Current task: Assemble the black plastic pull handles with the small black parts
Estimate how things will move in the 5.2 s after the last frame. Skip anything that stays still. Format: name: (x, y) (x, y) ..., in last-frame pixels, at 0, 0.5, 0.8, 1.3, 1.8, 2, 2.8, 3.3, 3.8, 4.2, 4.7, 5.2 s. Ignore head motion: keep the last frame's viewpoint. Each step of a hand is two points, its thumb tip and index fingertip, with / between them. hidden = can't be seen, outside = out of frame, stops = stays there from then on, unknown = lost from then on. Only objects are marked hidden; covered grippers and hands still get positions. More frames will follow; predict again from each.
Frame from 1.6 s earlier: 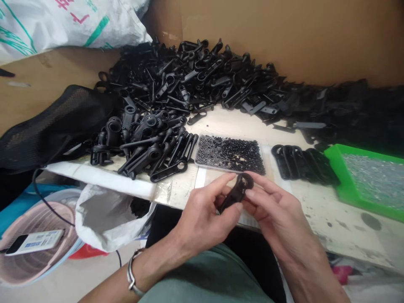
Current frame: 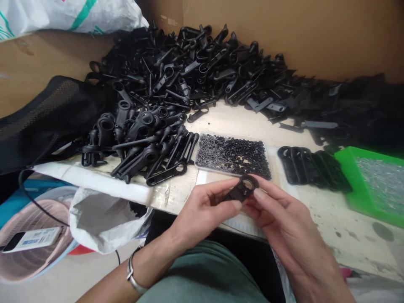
black plastic pull handle: (239, 191) (243, 190) (270, 191) (270, 170) (270, 157) (248, 154) stops
black plastic pull handle: (167, 174) (167, 174) (167, 174) (167, 174) (173, 171) (177, 183) (185, 180) (206, 194) (201, 197) (200, 197) stops
left hand: (246, 204)/(251, 181) (247, 208)/(256, 179) (253, 222)/(262, 187) (174, 188)/(186, 181) (166, 176)/(170, 172) (172, 184)/(177, 183) (179, 183)/(181, 179) (211, 203)/(200, 201) (199, 205)/(199, 197) stops
right hand: (256, 189)/(249, 175) (257, 189)/(252, 173) (280, 180)/(272, 164) unknown

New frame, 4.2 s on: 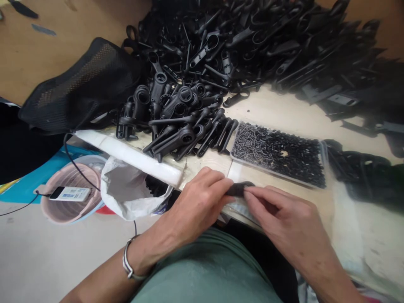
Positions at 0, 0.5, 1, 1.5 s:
left hand: (233, 195)/(233, 193) (234, 196)/(234, 190) (234, 195)/(234, 190) (240, 167)/(239, 178)
right hand: (250, 193)/(241, 197) (251, 198)/(259, 219) (252, 201)/(250, 212) (286, 155)/(279, 152)

